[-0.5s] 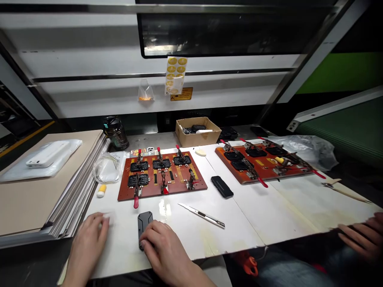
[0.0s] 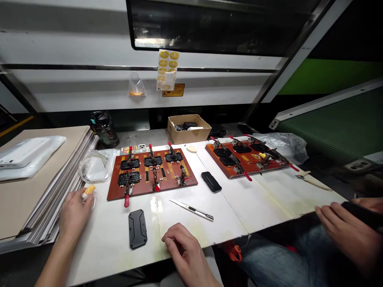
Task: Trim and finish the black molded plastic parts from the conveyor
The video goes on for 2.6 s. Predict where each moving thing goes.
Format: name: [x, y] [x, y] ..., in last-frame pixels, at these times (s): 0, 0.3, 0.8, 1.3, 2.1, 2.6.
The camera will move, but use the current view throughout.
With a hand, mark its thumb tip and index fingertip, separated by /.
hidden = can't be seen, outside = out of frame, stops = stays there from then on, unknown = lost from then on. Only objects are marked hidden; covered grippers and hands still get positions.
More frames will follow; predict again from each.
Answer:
small bottle with yellow cap: [89, 192] [142, 268] [143, 224] [138, 230] [137, 231] [148, 209]
small clear plastic film: hidden [140, 285] [132, 244] [135, 251] stops
left hand: [92, 194]/[87, 191] [141, 278]/[143, 254] [134, 240]/[130, 213] [132, 247]/[131, 213] [131, 251]/[132, 215] [130, 251]/[133, 215]
right hand: [169, 239]/[165, 246] [142, 262]/[140, 262] [148, 227]/[143, 218] [141, 233]/[142, 232] [141, 235]/[142, 235] [148, 212]/[147, 213]

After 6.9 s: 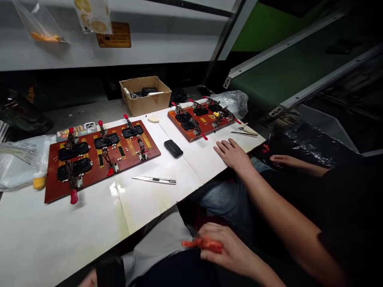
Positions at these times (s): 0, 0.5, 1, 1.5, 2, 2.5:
dark molded plastic cover with grooves: hidden [114, 207] [114, 207] [114, 207] [119, 217] [79, 246]
small clear plastic film: hidden [86, 244] [65, 278] outside [36, 245] [34, 249]
orange air blow gun: [205, 245] [204, 202] [191, 202] stops
right hand: [201, 253]/[200, 250] [195, 199]/[195, 196] [155, 262]/[160, 264] outside [111, 209]/[114, 210] [79, 250]/[90, 250]

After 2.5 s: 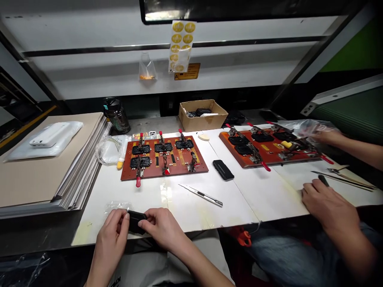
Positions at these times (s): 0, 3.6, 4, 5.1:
black molded plastic cover: [223, 169] [189, 158] [183, 159] [185, 162]
left hand: [129, 217]/[129, 219] [181, 160]/[179, 157] [183, 158]/[186, 153] unknown
right hand: [140, 223]/[146, 228] [196, 150]/[193, 148] [191, 151]/[188, 150] unknown

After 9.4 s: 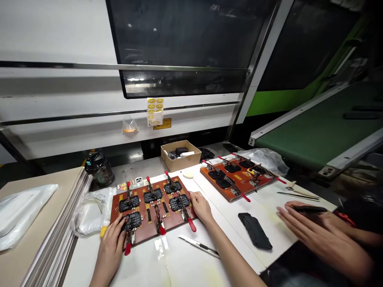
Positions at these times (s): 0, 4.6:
black molded plastic cover: [131, 221] [101, 280]
left hand: [123, 232]/[126, 219] [102, 260]/[107, 259]

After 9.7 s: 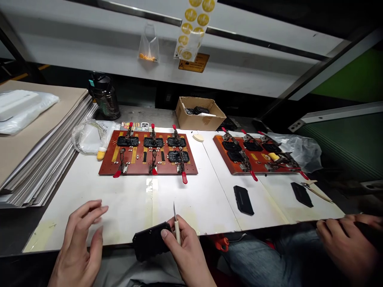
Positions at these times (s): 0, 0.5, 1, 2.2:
black molded plastic cover: [152, 242] [137, 244] stops
slim utility knife: [177, 229] [162, 235] hidden [145, 251]
left hand: [107, 231]/[111, 214] [150, 240]/[155, 231] [145, 242]/[155, 224] [144, 241]/[152, 229]
right hand: [163, 228]/[167, 233] [155, 245]/[149, 249] unknown

